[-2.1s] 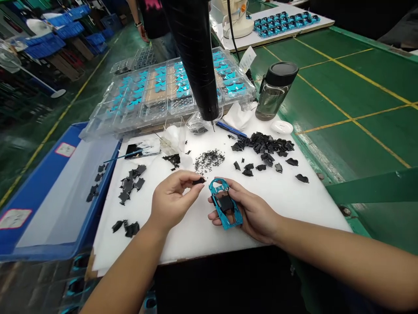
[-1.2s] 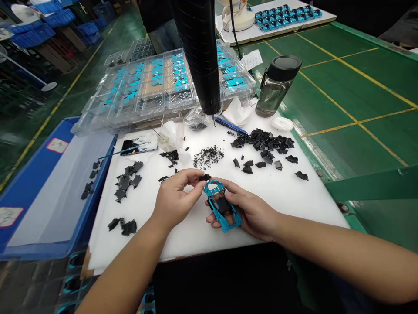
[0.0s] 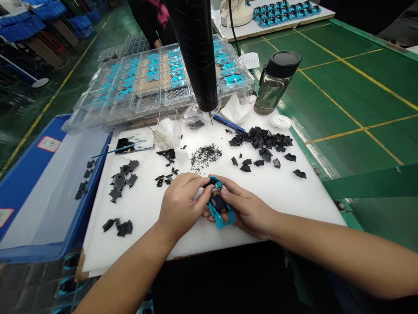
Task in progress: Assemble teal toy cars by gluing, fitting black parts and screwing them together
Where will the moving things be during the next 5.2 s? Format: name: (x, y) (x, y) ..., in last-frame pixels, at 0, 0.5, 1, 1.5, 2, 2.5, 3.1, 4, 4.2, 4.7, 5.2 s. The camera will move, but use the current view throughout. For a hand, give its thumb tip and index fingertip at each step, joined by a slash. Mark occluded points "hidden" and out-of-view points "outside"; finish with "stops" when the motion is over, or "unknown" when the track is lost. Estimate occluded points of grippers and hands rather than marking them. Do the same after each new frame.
teal toy car body: (221, 202) (220, 202) (219, 204) (219, 204) (224, 205) (225, 207) (227, 211) (229, 214) stops
small black plastic car part: (212, 182) (212, 182) (212, 183) (209, 184) (213, 185) (214, 186) (217, 189) (219, 192) (219, 192) (219, 194) hidden
left hand: (209, 184)/(211, 182) (204, 180)/(204, 176) (208, 181)/(206, 177) (202, 176)/(206, 179) (207, 193)/(209, 181) (207, 193)/(210, 182) (210, 195)/(214, 185) (210, 198)/(216, 189) (210, 198)/(216, 189) (210, 199)/(216, 189) (198, 191)/(204, 180)
right hand: (219, 190)/(208, 179) (221, 187)/(209, 179) (219, 189)/(207, 180) (220, 188)/(207, 182) (222, 186)/(209, 184) (220, 189)/(210, 186) (222, 187)/(213, 191) (220, 199)/(213, 194) (222, 198)/(214, 194) (220, 196)/(212, 194) (217, 190)/(211, 190)

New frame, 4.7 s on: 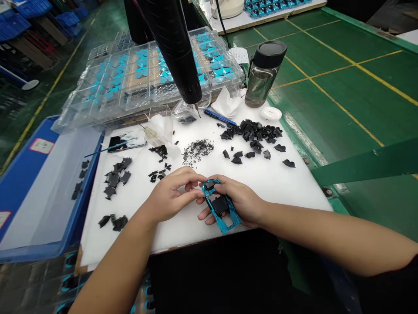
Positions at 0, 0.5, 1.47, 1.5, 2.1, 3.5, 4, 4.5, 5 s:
white glue bottle: (174, 152) (174, 152) (158, 142) (162, 147) (164, 181) (179, 183) (179, 184) (154, 186) (167, 184)
left hand: (201, 191)/(207, 181) (188, 182)/(193, 172) (162, 148)/(161, 132) (164, 153)/(164, 136) (172, 193)/(168, 175) (191, 190)/(186, 177) (190, 192)/(185, 178) (157, 196)/(163, 180) (179, 192)/(174, 179)
right hand: (210, 186)/(203, 186) (207, 181)/(202, 182) (206, 183)/(202, 184) (206, 183)/(202, 184) (203, 188)/(200, 191) (202, 187)/(202, 192) (201, 188)/(202, 191) (204, 186)/(202, 188) (205, 185)/(201, 188)

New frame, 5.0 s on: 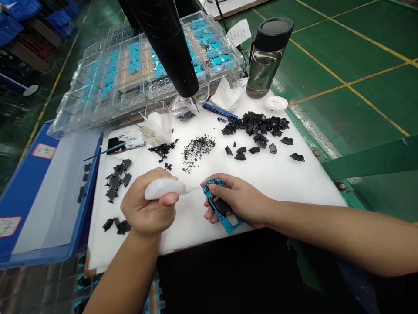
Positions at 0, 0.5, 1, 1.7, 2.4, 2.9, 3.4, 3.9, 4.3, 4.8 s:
white glue bottle: (165, 188) (165, 189) (162, 189) (110, 179) (115, 123) (65, 154) (166, 163) (141, 157) (53, 128) (60, 132)
thin applicator stick: hidden hidden hidden hidden hidden hidden (206, 172) (195, 168) (194, 171) (194, 174)
left hand: (178, 196)/(173, 182) (178, 196)/(174, 182) (178, 198)/(174, 183) (99, 177)/(106, 168) (138, 121)/(125, 118) (94, 126)/(98, 132) (193, 158)/(191, 159) (167, 145)/(165, 149) (76, 108)/(82, 112) (89, 112)/(91, 116)

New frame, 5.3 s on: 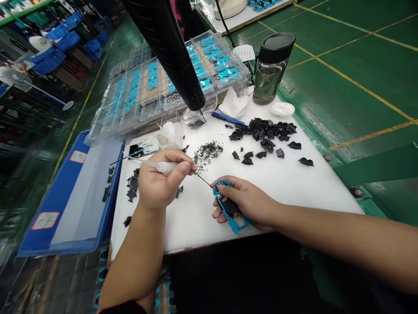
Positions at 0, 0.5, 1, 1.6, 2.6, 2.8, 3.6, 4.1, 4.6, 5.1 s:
white glue bottle: (163, 167) (172, 169) (159, 166) (149, 163) (140, 147) (168, 148) (184, 155) stops
left hand: (189, 163)/(190, 164) (196, 166)/(196, 167) (186, 162)/(185, 163) (172, 155)/(172, 158) (141, 137)/(138, 138) (174, 150)/(171, 149) (183, 152)/(167, 137) (205, 193)/(208, 176) (212, 197)/(221, 184) (213, 196)/(221, 184)

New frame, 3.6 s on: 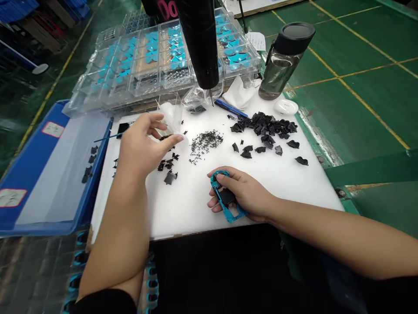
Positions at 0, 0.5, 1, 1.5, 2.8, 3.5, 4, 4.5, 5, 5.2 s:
teal toy car body: (227, 196) (226, 197) (226, 198) (227, 199) (229, 196) (224, 194) (223, 191) (223, 187) (233, 184) (237, 178)
left hand: (183, 137)/(166, 118) (205, 181)/(210, 163) (210, 186)/(220, 173) (211, 185)/(220, 173) (211, 179)/(215, 172) (209, 176)/(213, 171) (206, 172)/(214, 166) (207, 171)/(207, 170) (182, 137)/(185, 143) (45, 99)/(55, 104)
right hand: (215, 175)/(210, 177) (215, 175)/(209, 178) (212, 178)/(209, 181) (213, 177)/(209, 180) (217, 172)/(214, 178) (219, 193)/(212, 174) (221, 195)/(210, 162) (215, 190)/(215, 161) (223, 178)/(220, 168) (234, 165)/(221, 166)

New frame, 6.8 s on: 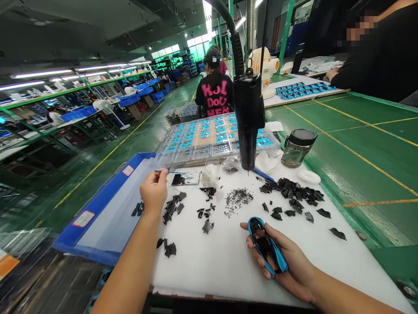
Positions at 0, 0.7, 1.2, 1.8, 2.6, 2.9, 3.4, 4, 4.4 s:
thin blue paintbrush: (170, 173) (172, 177) (172, 180) (171, 175) (173, 183) (175, 183) (174, 182) (175, 181) (173, 178)
left hand: (167, 170)/(168, 171) (170, 177)/(171, 176) (170, 181)/(175, 178) (164, 175)/(167, 178) (169, 186)/(171, 182) (172, 187)/(173, 183) (168, 180)/(170, 181) (172, 184)/(171, 180) (167, 177)/(168, 178)

